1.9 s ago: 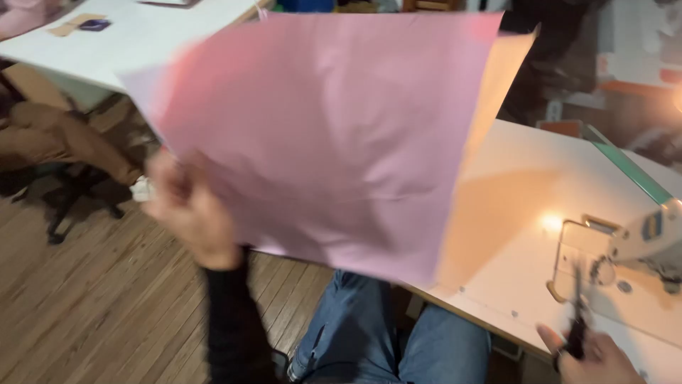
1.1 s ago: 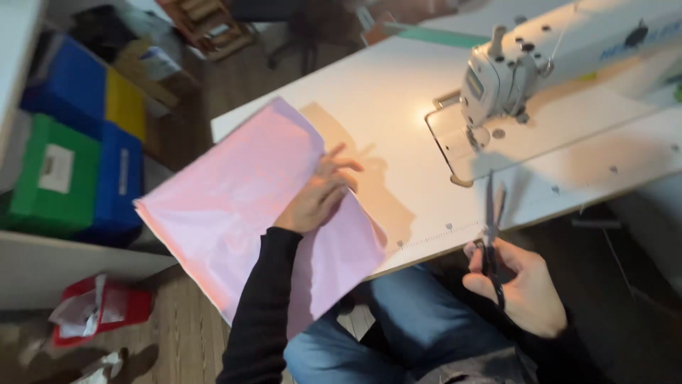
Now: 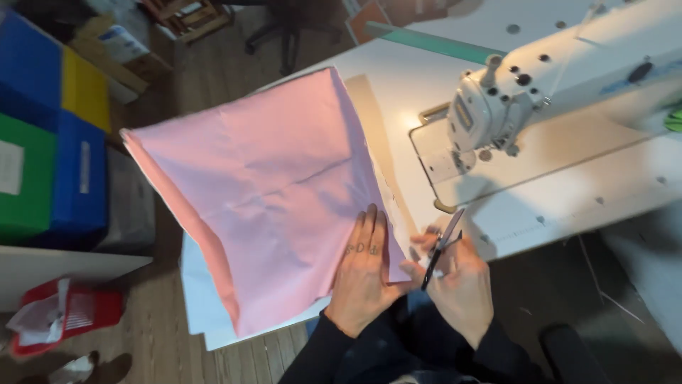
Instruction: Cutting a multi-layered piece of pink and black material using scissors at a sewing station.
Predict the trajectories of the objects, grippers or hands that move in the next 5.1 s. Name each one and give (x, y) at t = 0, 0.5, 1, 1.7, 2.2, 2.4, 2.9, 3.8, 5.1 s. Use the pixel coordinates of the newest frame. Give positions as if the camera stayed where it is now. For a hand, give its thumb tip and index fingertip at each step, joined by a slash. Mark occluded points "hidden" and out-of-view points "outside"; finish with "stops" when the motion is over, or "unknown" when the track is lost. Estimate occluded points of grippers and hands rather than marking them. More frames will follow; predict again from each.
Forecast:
layered pink, white and black fabric: (272, 192) (290, 180) (286, 185) (289, 184) (290, 188) (292, 180) (293, 174) (303, 174) (301, 178)
black-handled scissors: (439, 247) (463, 232) (489, 215) (470, 230) (488, 217) (489, 215) (487, 204) (457, 285) (476, 275)
left hand: (411, 271)/(374, 213) (393, 228)/(404, 226) (417, 236)/(414, 225) (425, 228)/(421, 219) (422, 229)/(421, 223) (421, 230)/(421, 224) (417, 226)/(416, 221) (434, 222)/(434, 215) (432, 227)/(432, 221)
right hand: (401, 264)/(420, 240) (433, 243)/(447, 233) (448, 234)/(450, 229) (435, 235)/(443, 218) (437, 231)/(449, 227) (434, 234)/(437, 232) (431, 227)/(439, 222) (439, 326)/(484, 329) (444, 249)/(478, 238)

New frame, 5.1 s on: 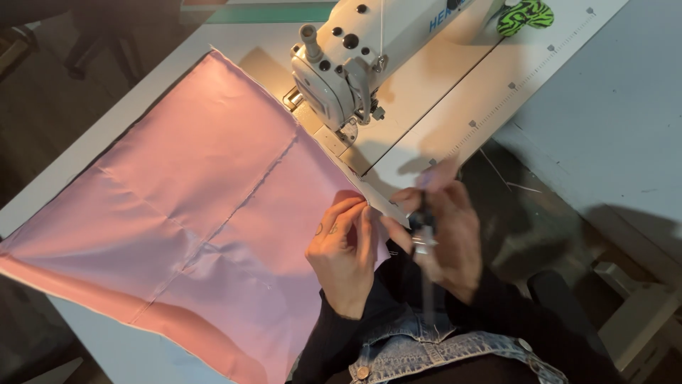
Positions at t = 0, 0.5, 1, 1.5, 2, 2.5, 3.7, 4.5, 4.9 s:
layered pink, white and black fabric: (200, 229) (204, 229) (205, 234) (203, 236) (205, 238) (205, 233) (187, 248) (211, 224) (211, 226)
black-handled scissors: (424, 240) (450, 196) (425, 259) (417, 250) (413, 250) (474, 270) (455, 182) (416, 269) (394, 245)
left hand: (365, 211)/(362, 204) (366, 220)/(363, 218) (366, 218)/(365, 214) (364, 215)/(361, 210) (367, 218)/(366, 211) (364, 221)/(362, 217) (366, 244)/(338, 223) (351, 214)/(350, 208) (346, 214)/(349, 204)
right hand: (385, 227)/(411, 204) (407, 229)/(426, 216) (414, 299)/(454, 283) (408, 294)/(448, 283) (404, 290)/(445, 295) (443, 304)/(459, 287) (397, 220)/(409, 211) (427, 324)/(453, 315) (394, 292)/(425, 291)

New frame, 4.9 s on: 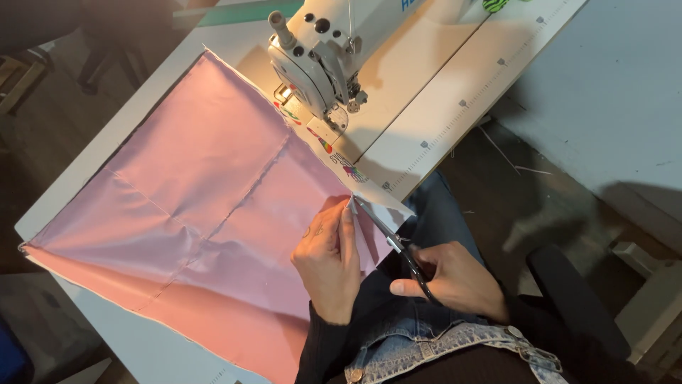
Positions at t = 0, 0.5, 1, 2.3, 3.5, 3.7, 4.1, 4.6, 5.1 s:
layered pink, white and black fabric: (213, 224) (213, 225) (213, 223) (219, 215) (200, 220) (196, 225) (195, 228) (206, 234) (205, 273)
black-handled scissors: (396, 243) (400, 242) (491, 274) (424, 262) (369, 221) (367, 218) (368, 217) (519, 243) (412, 138)
left hand: (345, 212)/(348, 202) (349, 214)/(350, 206) (345, 214)/(347, 206) (356, 197)/(323, 186) (319, 206)/(316, 185) (317, 206)/(315, 187) (318, 207)/(316, 185) (325, 216)/(323, 201) (262, 271)/(266, 253)
right hand: (397, 290)/(429, 289) (400, 284)/(424, 284) (452, 269)/(457, 246) (431, 326)/(421, 300) (363, 268)/(396, 259) (365, 267)/(401, 260) (365, 263)/(382, 253) (425, 301)/(443, 241) (394, 177)/(400, 169)

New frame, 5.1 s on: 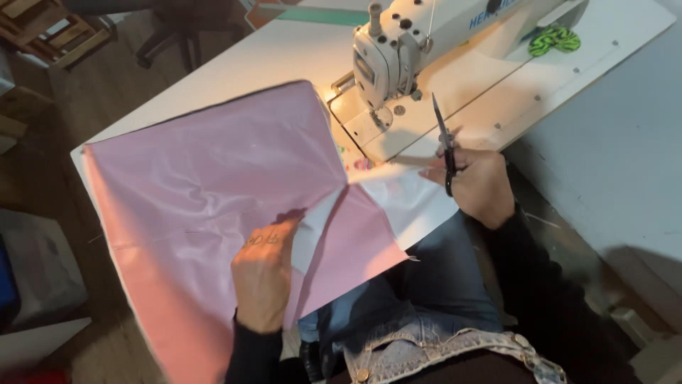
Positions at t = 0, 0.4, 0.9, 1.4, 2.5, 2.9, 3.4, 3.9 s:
layered pink, white and black fabric: (240, 224) (233, 214) (243, 214) (236, 195) (232, 202) (231, 211) (234, 222) (234, 220)
black-handled scissors: (447, 142) (406, 175) (459, 143) (364, 212) (354, 197) (380, 224) (319, 174) (350, 155)
left hand: (291, 233)/(298, 218) (342, 219)/(313, 199) (334, 163)/(330, 158) (326, 158)/(325, 146) (320, 160)/(319, 153) (312, 167)/(310, 160) (322, 194)/(318, 188) (338, 180)/(314, 165)
right hand: (424, 174)/(429, 169) (401, 200)/(421, 186) (448, 179)/(464, 159) (351, 238)/(368, 260) (342, 234)/(365, 250) (376, 267)/(395, 275) (358, 186)/(351, 163) (366, 185)/(375, 179)

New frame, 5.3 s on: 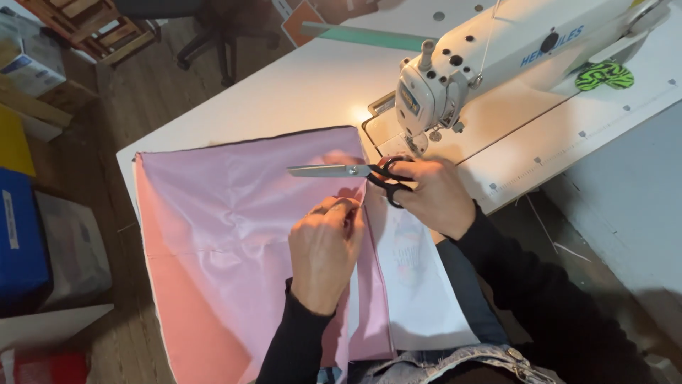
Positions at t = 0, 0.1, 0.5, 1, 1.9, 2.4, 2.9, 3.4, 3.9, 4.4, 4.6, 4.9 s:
layered pink, white and black fabric: (272, 245) (269, 247) (270, 259) (254, 244) (251, 243) (259, 253) (256, 258) (253, 263) (255, 258) (268, 260) stops
black-handled scissors: (358, 171) (354, 171) (400, 128) (530, 214) (472, 162) (534, 219) (370, 216) (367, 211) (423, 223) (393, 170) (391, 180) (418, 158)
left hand: (358, 212)/(353, 203) (364, 206)/(346, 191) (319, 200)/(322, 181) (332, 194)/(329, 185) (320, 189)/(319, 178) (331, 167)/(329, 154) (333, 168)/(332, 158) (330, 172)/(329, 159) (329, 172)/(329, 160) (357, 199)/(363, 190) (362, 197)/(360, 187) (363, 204)/(358, 199)
right hand: (387, 188)/(384, 169) (387, 191)/(379, 172) (414, 159)/(413, 150) (474, 284)/(474, 276) (509, 160)/(506, 150) (517, 287)/(542, 260) (366, 248)/(385, 260) (364, 245)/(381, 256) (413, 264)/(424, 259) (378, 186)/(391, 171) (381, 185)/(390, 173) (398, 178)/(406, 150)

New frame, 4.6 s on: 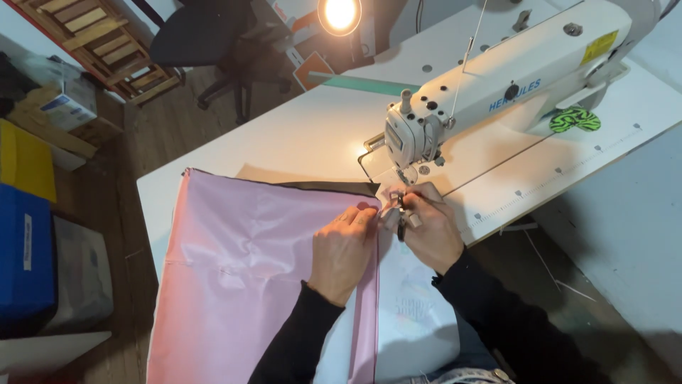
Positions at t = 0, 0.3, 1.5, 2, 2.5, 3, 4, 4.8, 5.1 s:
layered pink, white and black fabric: (288, 277) (288, 277) (285, 284) (281, 278) (276, 265) (263, 235) (248, 249) (269, 232) (267, 233)
black-handled scissors: (400, 210) (424, 191) (432, 252) (458, 203) (413, 218) (392, 239) (412, 307) (394, 296) (393, 302)
left hand: (373, 224)/(372, 215) (374, 229)/(370, 225) (368, 238)/(376, 221) (366, 233)/(374, 223) (340, 287)/(344, 273) (364, 288)/(359, 266) (341, 272)/(340, 267) (358, 254)/(360, 252) (357, 254)/(360, 251)
right hand: (391, 214)/(399, 204) (407, 208)/(413, 183) (446, 293)/(478, 301) (437, 259)/(447, 212) (406, 244)/(409, 236) (373, 267)/(370, 241) (421, 357)/(424, 354) (391, 334)/(411, 356) (391, 344)/(409, 367)

